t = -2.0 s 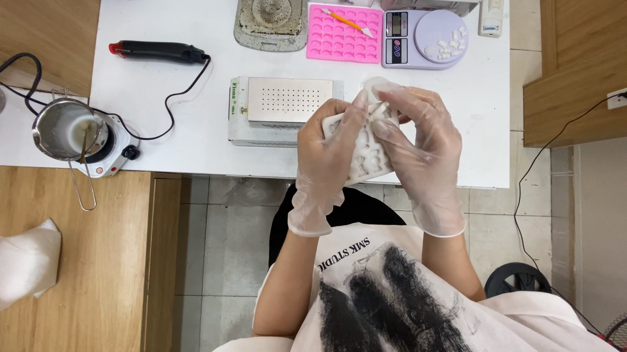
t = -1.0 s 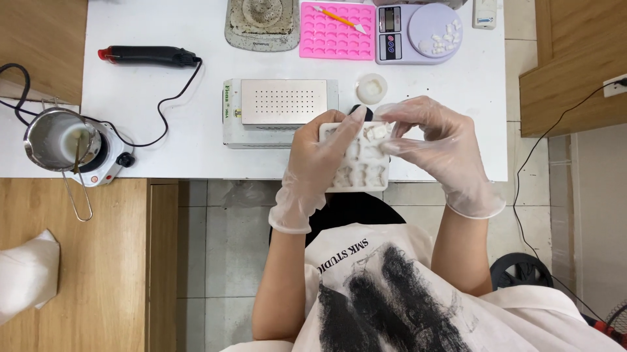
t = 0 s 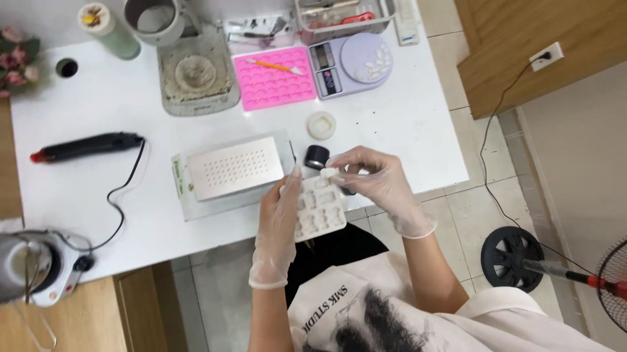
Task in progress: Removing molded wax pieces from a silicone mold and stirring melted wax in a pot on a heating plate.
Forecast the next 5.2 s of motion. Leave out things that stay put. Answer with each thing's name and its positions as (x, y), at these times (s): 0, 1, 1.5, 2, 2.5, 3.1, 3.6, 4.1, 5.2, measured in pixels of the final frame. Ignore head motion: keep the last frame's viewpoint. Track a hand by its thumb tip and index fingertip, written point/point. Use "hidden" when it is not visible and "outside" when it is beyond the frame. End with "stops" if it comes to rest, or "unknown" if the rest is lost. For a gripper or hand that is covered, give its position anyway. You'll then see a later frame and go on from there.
white silicone mold: (317, 207) (294, 185) (303, 153) (311, 125) (316, 122) (327, 139) (328, 147) (284, 146) (322, 121)
small white wax piece: (329, 172) (394, 81) (391, 65) (385, 66) (396, 81) (395, 90) stops
left hand: (296, 174)/(312, 183) (277, 145)/(282, 164) (274, 128)/(286, 139) (285, 124)/(292, 121) (286, 122)/(299, 118) (306, 133)/(308, 130) (306, 130)/(311, 128) (271, 123)/(288, 120) (298, 146)/(298, 119)
right hand: (335, 179)/(334, 165) (391, 82)/(393, 80) (392, 64)/(393, 63) (387, 68)/(388, 65) (397, 82)/(397, 80) (399, 93)/(398, 88) stops

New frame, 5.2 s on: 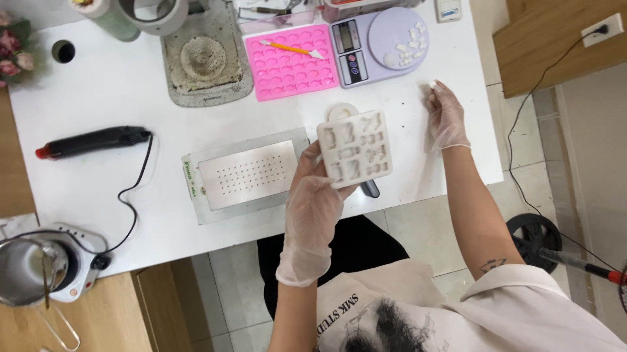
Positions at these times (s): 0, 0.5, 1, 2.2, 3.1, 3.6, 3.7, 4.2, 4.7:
white silicone mold: (355, 149) (344, 154) (342, 158) (344, 162) (326, 187) (322, 200) (321, 200) (328, 198) (289, 193)
small white wax piece: (432, 84) (427, 85) (413, 50) (404, 34) hidden hidden hidden hidden hidden
left hand: (326, 180)/(326, 142) (316, 175)/(316, 141) (315, 177)/(317, 145) (318, 177)/(320, 148) (290, 211)/(304, 169) (288, 214)/(298, 175) (305, 214)/(299, 174) (318, 202)/(312, 178) (277, 207)/(263, 175)
right hand: (436, 86)/(436, 81) (434, 87)/(431, 82) (421, 50)/(422, 48) (412, 44)/(399, 30) (396, 190)/(378, 181) (336, 207)/(330, 192) (334, 207)/(334, 197) (349, 199)/(348, 207) (304, 185)/(301, 182)

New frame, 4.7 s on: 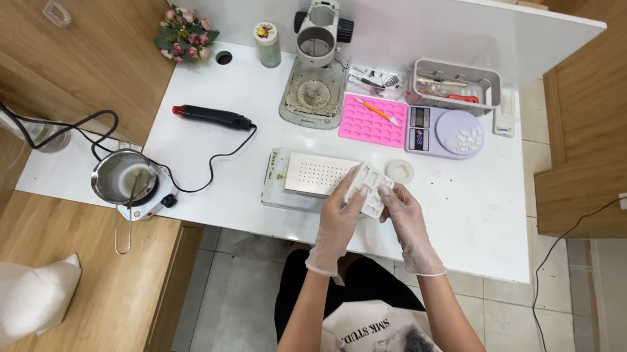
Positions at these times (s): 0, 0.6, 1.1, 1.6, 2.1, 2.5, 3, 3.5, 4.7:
white silicone mold: (370, 190) (358, 102) (328, 94) stops
left hand: (364, 191)/(358, 170) (285, 144)/(291, 143) (285, 155)/(290, 155) (270, 167)/(278, 163) (112, 269)/(123, 254) (95, 328)/(102, 312) (100, 327)/(105, 311) (96, 329)/(102, 312) (184, 235)/(197, 223)
right hand: (382, 188)/(377, 189) (372, 93)/(373, 97) (335, 83)/(338, 87) (333, 77)/(340, 74) (184, 206)/(185, 211) (172, 197)/(184, 195) (191, 189)/(184, 204) (187, 192)/(177, 207) (319, 230)/(310, 235)

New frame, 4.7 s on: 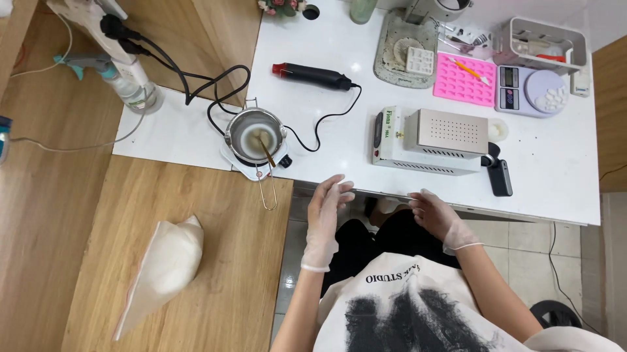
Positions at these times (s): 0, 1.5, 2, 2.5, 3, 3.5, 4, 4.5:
left hand: (334, 188)/(342, 178) (326, 179)/(336, 175) (332, 179)/(340, 175) (336, 176)/(344, 172) (355, 162)/(361, 161) (392, 116)/(395, 117) (439, 80)/(414, 75) (436, 73)/(414, 69)
right hand: (422, 192)/(410, 198) (437, 181)/(427, 184) (432, 180)/(422, 183) (429, 176)/(417, 180) (452, 156)/(432, 158) (518, 122)/(498, 119) (551, 97)/(534, 95) (546, 87)/(531, 85)

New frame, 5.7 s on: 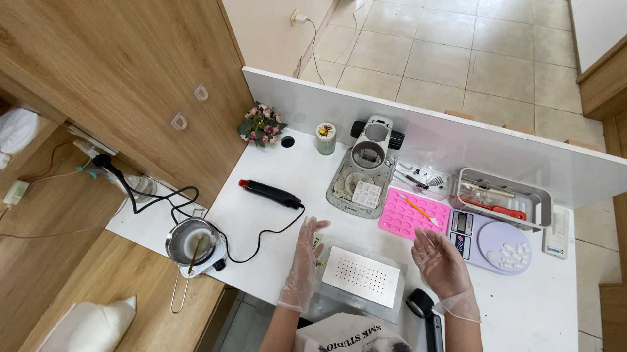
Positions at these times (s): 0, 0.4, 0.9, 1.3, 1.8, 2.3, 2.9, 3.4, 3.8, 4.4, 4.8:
wooden-handled stirring tool: (194, 255) (194, 255) (194, 255) (194, 255) (194, 255) (194, 255) (191, 247) (206, 230) (203, 234) (204, 227) (203, 229)
steel melting pot: (191, 242) (191, 242) (191, 242) (191, 242) (191, 242) (191, 242) (192, 233) (204, 235) (185, 235) (192, 234) (192, 233)
left hand: (305, 225)/(327, 222) (297, 239)/(308, 226) (261, 251)/(277, 235) (210, 263)/(236, 239) (140, 287)/(182, 261) (81, 306)/(114, 276) (171, 277)/(190, 280) (194, 281)/(201, 286) (174, 281)/(160, 262) (179, 278)/(171, 259) (179, 276)/(170, 258)
right hand: (443, 237)/(430, 233) (437, 237)/(424, 233) (405, 234)/(392, 233) (356, 222)/(342, 225) (274, 229)/(260, 238) (226, 248)/(213, 254) (163, 270)/(174, 252) (192, 228)/(196, 226) (189, 230)/(193, 234) (192, 220)/(194, 228) (187, 221)/(190, 231)

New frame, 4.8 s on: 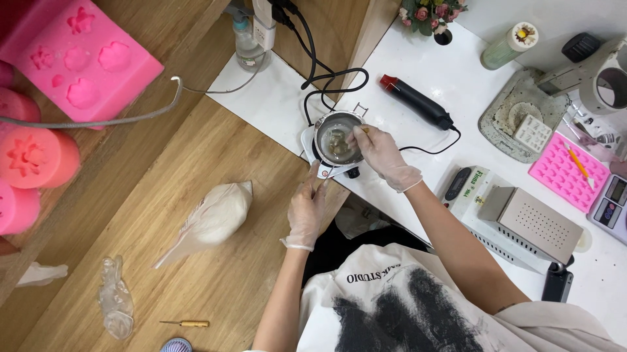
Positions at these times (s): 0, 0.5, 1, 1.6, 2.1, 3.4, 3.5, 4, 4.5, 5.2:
wooden-handled stirring tool: (351, 137) (358, 134) (353, 130) (352, 134) (340, 140) (352, 132) (355, 136) (341, 151) (334, 120) (329, 117)
right hand: (358, 126)/(350, 138) (363, 127)/(361, 138) (359, 124)/(353, 129) (352, 137)/(349, 140) (344, 150)/(338, 145) (368, 131)/(363, 132) (368, 137)/(365, 137) (345, 158)/(342, 157) (335, 109)/(331, 118) (331, 115)/(332, 113)

